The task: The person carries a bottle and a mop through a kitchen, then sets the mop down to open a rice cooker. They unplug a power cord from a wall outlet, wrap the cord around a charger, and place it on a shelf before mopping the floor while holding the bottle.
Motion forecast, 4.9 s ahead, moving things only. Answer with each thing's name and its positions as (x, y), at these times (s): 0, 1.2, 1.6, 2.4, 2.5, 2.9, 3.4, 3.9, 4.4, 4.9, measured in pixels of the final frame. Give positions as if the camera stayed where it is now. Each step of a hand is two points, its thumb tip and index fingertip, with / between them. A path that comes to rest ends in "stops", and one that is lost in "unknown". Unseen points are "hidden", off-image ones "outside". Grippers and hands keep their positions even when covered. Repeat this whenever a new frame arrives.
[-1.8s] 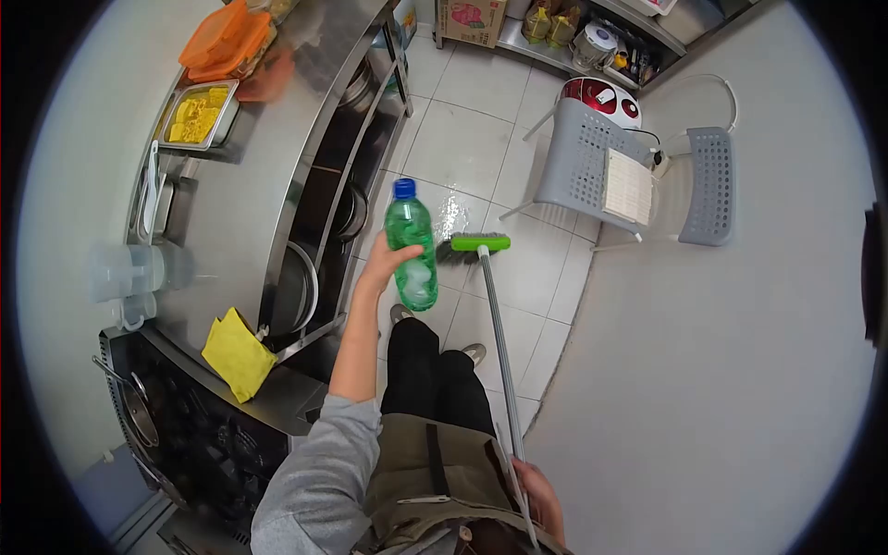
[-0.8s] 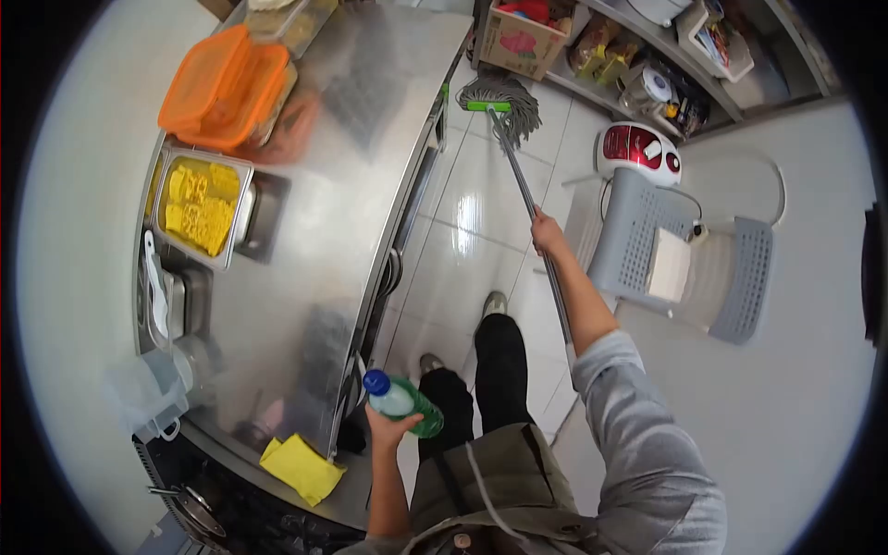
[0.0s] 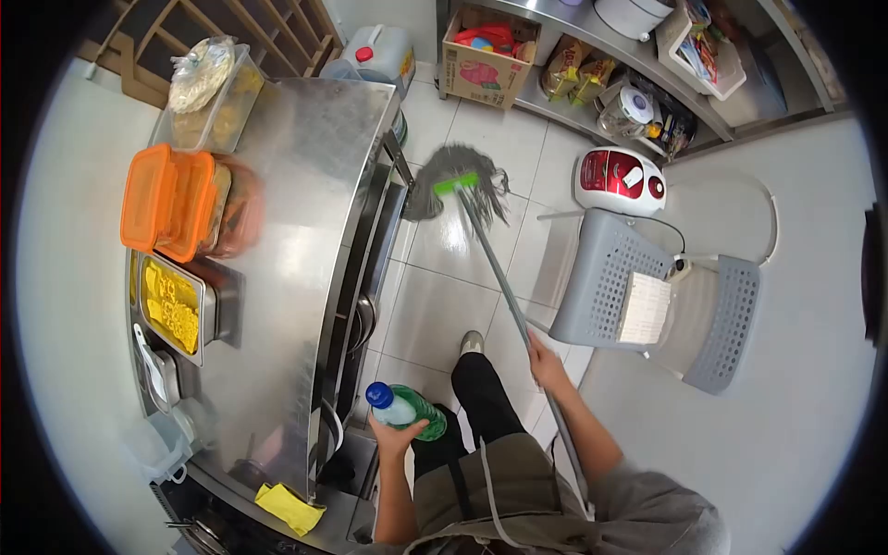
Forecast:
green plastic bottle with blue cap: (405, 411) (400, 427) (399, 416) (409, 416) (408, 420) (386, 437) (379, 427) (416, 436) (392, 508) (407, 530)
gray string mop with green head: (481, 233) (530, 222) (542, 177) (558, 206) (567, 203) (539, 274) (567, 193) (537, 270) (437, 354) (465, 394)
left hand: (425, 421)/(389, 395) (419, 440)/(376, 409) (420, 429)/(378, 401) (430, 431)/(399, 404) (430, 434)/(391, 405) (407, 451)/(370, 421) (402, 434)/(359, 414) (443, 441)/(396, 419) (411, 510)/(373, 497) (425, 533)/(392, 520)
right hand: (530, 347)/(528, 330) (546, 322)/(549, 307) (549, 233)/(552, 222) (555, 280)/(558, 272) (562, 270)/(565, 264) (516, 357)/(521, 348) (566, 248)/(571, 240) (563, 388)/(568, 370) (493, 444)/(494, 427) (519, 498)/(522, 484)

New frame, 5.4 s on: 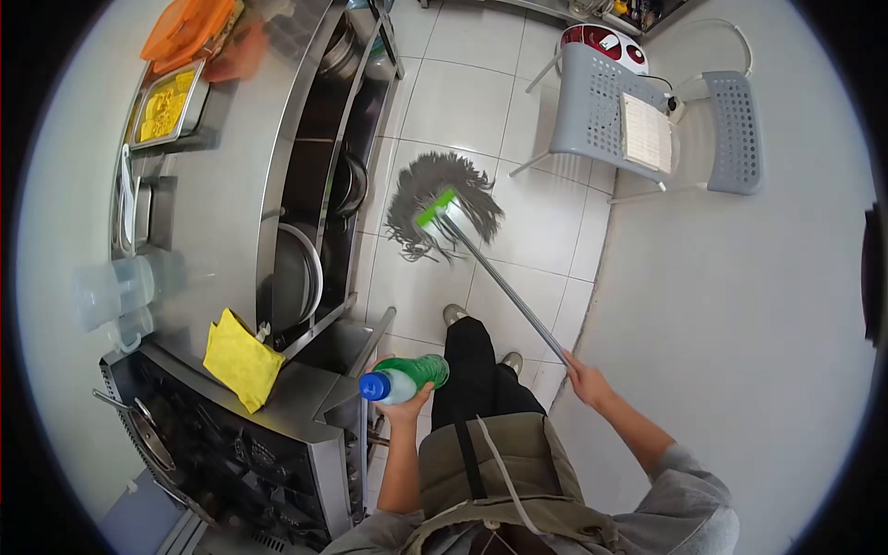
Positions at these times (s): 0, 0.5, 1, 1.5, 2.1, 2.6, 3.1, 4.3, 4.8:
green plastic bottle with blue cap: (402, 379) (430, 437) (457, 465) (421, 454) (537, 364) (559, 380) (591, 356) (515, 391) (455, 373)
gray string mop with green head: (468, 244) (437, 263) (521, 341) (476, 209) (515, 277) (539, 288) (545, 291) (569, 326) (559, 381)
left hand: (433, 383)/(380, 361) (461, 439)/(408, 419) (478, 468)/(440, 451) (444, 461)/(418, 436) (555, 360)/(536, 349) (582, 381)/(565, 363) (610, 361)/(588, 336) (519, 399)/(517, 375) (463, 381)/(455, 363)
right hand: (569, 370)/(564, 349) (516, 361)/(513, 342) (566, 451)/(567, 435) (484, 285)/(489, 262) (486, 368)/(494, 335) (516, 374)/(519, 341) (523, 369)/(526, 335) (572, 460)/(574, 438) (530, 550)/(535, 534)

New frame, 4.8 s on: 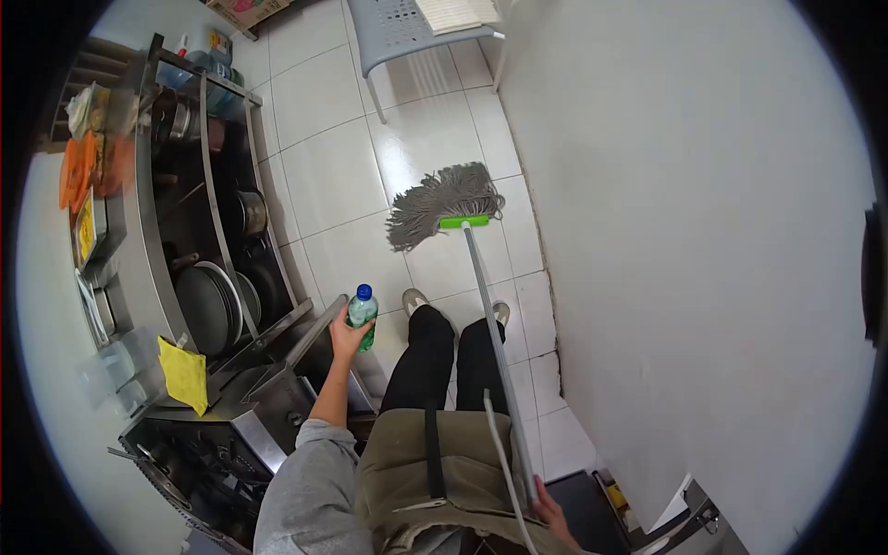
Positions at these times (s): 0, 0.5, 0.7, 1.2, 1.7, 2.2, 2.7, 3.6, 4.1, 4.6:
green plastic bottle with blue cap: (362, 316) (383, 334) (376, 340) (350, 345) (360, 334) (340, 337) (354, 329) (365, 374) (484, 447) (444, 438)
gray string mop with green head: (480, 277) (439, 163) (427, 133) (460, 193) (469, 196) (458, 111) (472, 246) (479, 158) (532, 353) (511, 354)
left hand: (374, 321)/(358, 307) (396, 335)/(376, 325) (387, 344)/(369, 335) (362, 348)/(344, 340) (370, 336)/(352, 329) (351, 338)/(333, 332) (364, 332)/(346, 326) (376, 375)/(358, 364) (481, 453)/(467, 432) (444, 436)/(431, 425)
right hand: (536, 500)/(542, 476) (487, 313)/(490, 291) (456, 225)/(459, 206) (537, 389)/(537, 372) (517, 401)/(520, 382) (492, 198)/(494, 188) (537, 469)/(540, 454) (529, 277)/(530, 260) (591, 494)/(591, 481) (628, 476)/(630, 462)

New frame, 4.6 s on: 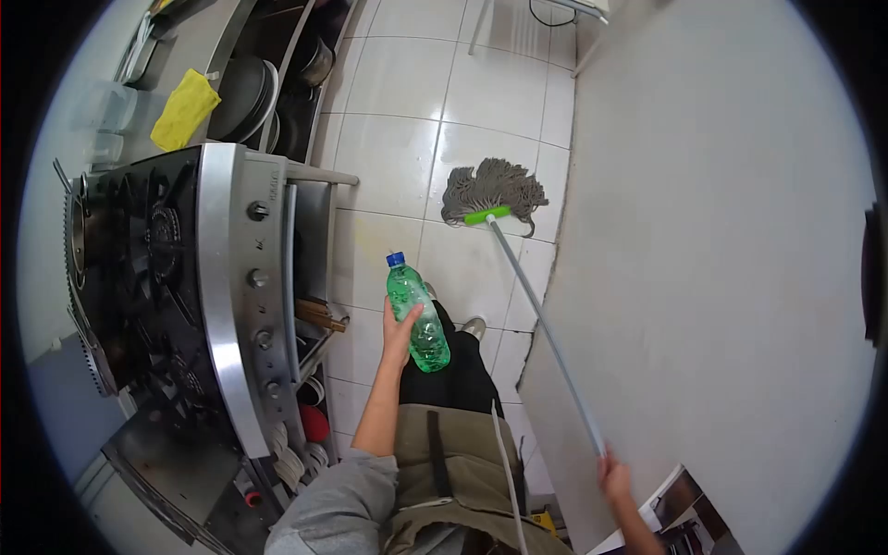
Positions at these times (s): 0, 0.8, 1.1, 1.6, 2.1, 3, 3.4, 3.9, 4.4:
green plastic bottle with blue cap: (416, 312) (418, 262) (467, 285) (415, 314) (460, 360) (384, 425) (382, 432) (384, 428) (396, 411)
gray string mop with green head: (516, 266) (351, 128) (360, 133) (383, 178) (385, 226) (441, 381) (429, 351) (380, 253) (360, 225)
left hand: (419, 306)/(406, 293) (429, 254)/(411, 247) (481, 282)/(463, 263) (427, 314)/(407, 297) (469, 358)/(451, 344) (395, 428)/(381, 415) (392, 434)/(378, 424) (393, 427)/(379, 420) (406, 412)/(390, 404)
right hand: (602, 458)/(608, 443) (457, 193)/(458, 175) (456, 190)/(457, 175) (465, 236)/(468, 221) (456, 288)/(460, 271) (502, 504)/(509, 490) (509, 466)/(508, 450) (489, 314)/(480, 292) (452, 306)/(446, 288)

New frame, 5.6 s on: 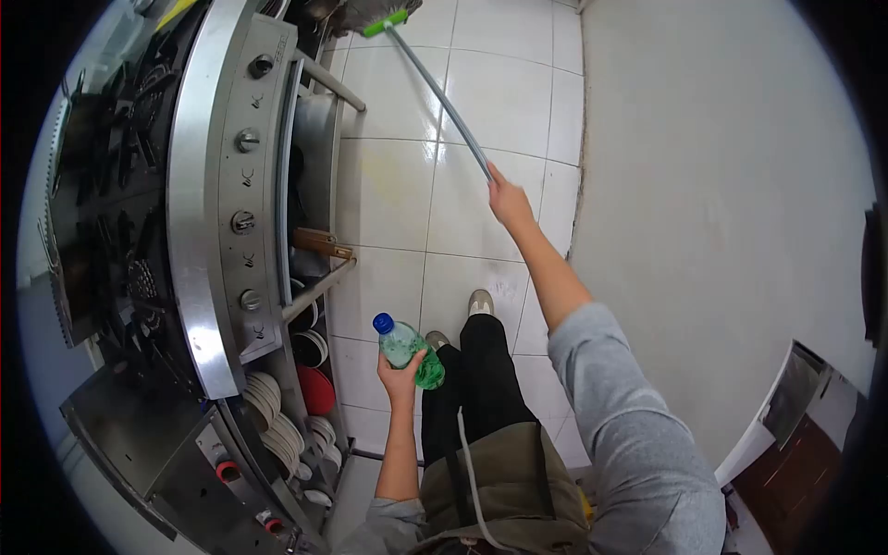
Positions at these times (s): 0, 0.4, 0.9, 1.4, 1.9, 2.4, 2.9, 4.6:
green plastic bottle with blue cap: (408, 351) (396, 355) (387, 392) (374, 411) (388, 405) (410, 396) (384, 408) (401, 418)
gray string mop with green head: (423, 72) (506, 276) (527, 249) (524, 107) (538, 289) (544, 305) (570, 156) (559, 308)
left hand: (422, 350)/(398, 338) (412, 360)/(389, 344) (402, 395)/(380, 379) (391, 412)/(366, 399) (402, 408)/(380, 392) (425, 400)/(404, 385) (400, 411)/(376, 398) (416, 420)/(394, 407)
right hand: (492, 186)/(491, 165) (550, 485)/(557, 466) (548, 442)/(555, 422) (547, 217)/(553, 196) (543, 486)/(551, 471) (524, 496)/(536, 481) (574, 255)/(582, 240) (560, 466)/(559, 451)

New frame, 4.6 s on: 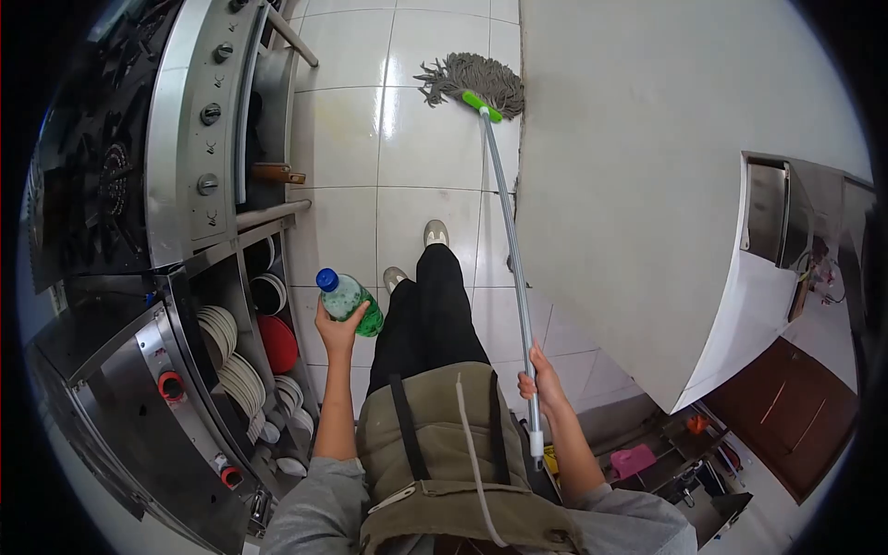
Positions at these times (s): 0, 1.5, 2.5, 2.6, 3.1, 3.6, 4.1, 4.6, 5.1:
green plastic bottle with blue cap: (350, 302) (355, 306) (372, 296) (365, 294) (351, 329) (343, 307) (341, 303) (317, 322) (331, 320)
gray string mop with green head: (499, 173) (504, 158) (470, 175) (455, 195) (358, 174) (358, 155) (468, 212) (393, 177) (340, 174)
left hand: (365, 304)/(342, 291) (369, 308)/(346, 296) (388, 301)/(365, 286) (381, 298)/(357, 284) (367, 330)/(341, 318) (360, 308)/(335, 297) (356, 304)/(333, 293) (333, 320)/(310, 313) (346, 319)/(323, 310)
right hand: (534, 349)/(530, 339) (543, 321)/(529, 318) (513, 358)/(520, 336) (523, 384)/(529, 359) (468, 284)/(465, 253) (474, 247)/(487, 250) (582, 362)/(597, 371) (515, 294)/(533, 294) (394, 224)/(411, 228)

